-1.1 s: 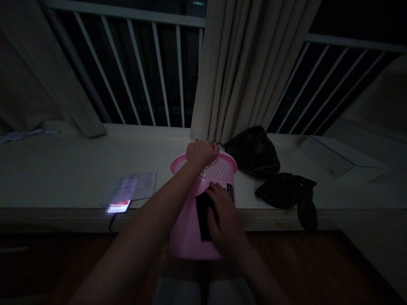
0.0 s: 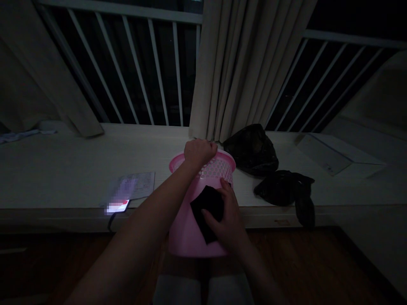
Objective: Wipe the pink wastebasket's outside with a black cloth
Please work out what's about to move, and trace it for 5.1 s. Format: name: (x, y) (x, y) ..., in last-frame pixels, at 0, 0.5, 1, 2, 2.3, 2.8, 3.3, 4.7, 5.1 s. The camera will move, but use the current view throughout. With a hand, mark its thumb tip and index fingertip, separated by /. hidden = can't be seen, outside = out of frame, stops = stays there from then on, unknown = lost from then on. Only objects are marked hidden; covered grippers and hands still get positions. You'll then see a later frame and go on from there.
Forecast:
black cloth: (208, 213) (211, 216) (208, 227) (215, 215) (217, 214) (215, 219) (222, 217) (209, 208) (208, 209)
right hand: (206, 209)/(214, 190) (215, 205)/(219, 189) (213, 218)/(213, 203) (218, 206)/(217, 190) (219, 204)/(218, 190) (220, 209)/(218, 192) (226, 208)/(227, 189) (210, 206)/(209, 203) (201, 216)/(207, 201)

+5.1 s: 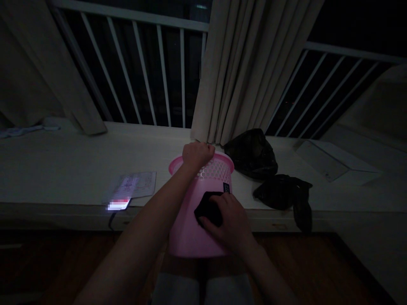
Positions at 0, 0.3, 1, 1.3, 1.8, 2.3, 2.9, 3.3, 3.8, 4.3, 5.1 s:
black cloth: (209, 209) (207, 209) (203, 201) (199, 201) (197, 217) (194, 215) (192, 212) (199, 214) (205, 215) (196, 212) (205, 199)
right hand: (202, 216)/(208, 201) (200, 218)/(202, 198) (194, 216)/(198, 191) (189, 216)/(190, 192) (185, 242)/(189, 208) (189, 233)/(189, 195) (184, 225)/(191, 191) (193, 223)/(199, 192) (209, 224)/(206, 207) (192, 228)/(188, 210) (202, 212)/(200, 196)

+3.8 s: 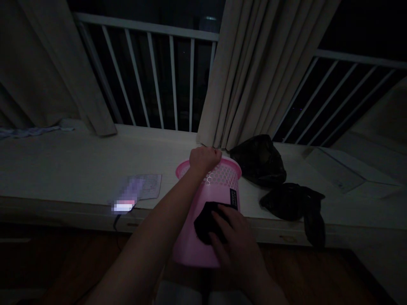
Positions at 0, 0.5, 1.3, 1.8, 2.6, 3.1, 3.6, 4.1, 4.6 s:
black cloth: (211, 222) (201, 218) (211, 205) (210, 223) (228, 221) (232, 191) (233, 181) (235, 201) (233, 180)
right hand: (215, 232)/(211, 214) (197, 236)/(194, 216) (208, 219)/(205, 202) (210, 242)/(207, 217) (210, 246)/(235, 211) (205, 209)/(235, 184) (213, 185)/(236, 175) (223, 206)/(238, 191) (208, 187)/(239, 173)

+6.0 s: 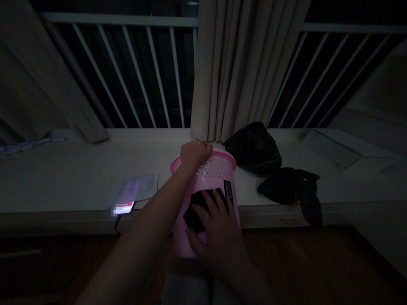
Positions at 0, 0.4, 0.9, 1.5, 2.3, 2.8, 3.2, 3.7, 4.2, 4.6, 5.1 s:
black cloth: (202, 210) (193, 213) (201, 208) (200, 211) (207, 202) (209, 203) (210, 206) stops
right hand: (188, 228)/(191, 206) (177, 234)/(178, 214) (191, 222)/(189, 204) (207, 206)/(200, 201) (200, 192)/(205, 198) (204, 193)/(208, 201) (207, 193)/(210, 201) (212, 193)/(210, 199) (215, 194)/(209, 195) (217, 192)/(213, 198) (217, 196)/(212, 199)

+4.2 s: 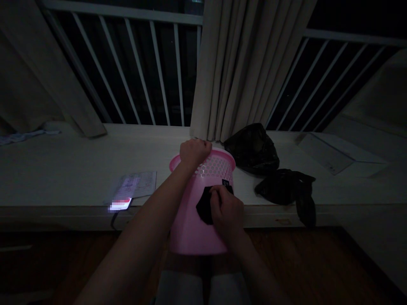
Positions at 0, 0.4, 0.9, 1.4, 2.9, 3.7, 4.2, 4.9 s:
right hand: (215, 192)/(209, 193) (218, 191)/(213, 196) (217, 194)/(212, 197) (220, 192)/(214, 197) (216, 203)/(214, 210) (215, 206)/(216, 215) (215, 206)/(215, 215) (220, 202)/(225, 212)

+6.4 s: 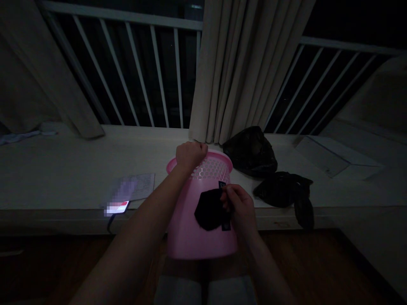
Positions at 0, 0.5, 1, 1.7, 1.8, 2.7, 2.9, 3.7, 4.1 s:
black cloth: (211, 209) (212, 209) (211, 209) (205, 208) (204, 207) (204, 208) (202, 208) (197, 208) (193, 218)
right hand: (227, 187)/(223, 191) (226, 191)/(226, 188) (225, 192)/(229, 191) (201, 214)/(192, 212) (197, 216)/(187, 211) (200, 225)/(198, 206) (196, 225)/(197, 205) (193, 224)/(190, 204) (180, 256)/(180, 216)

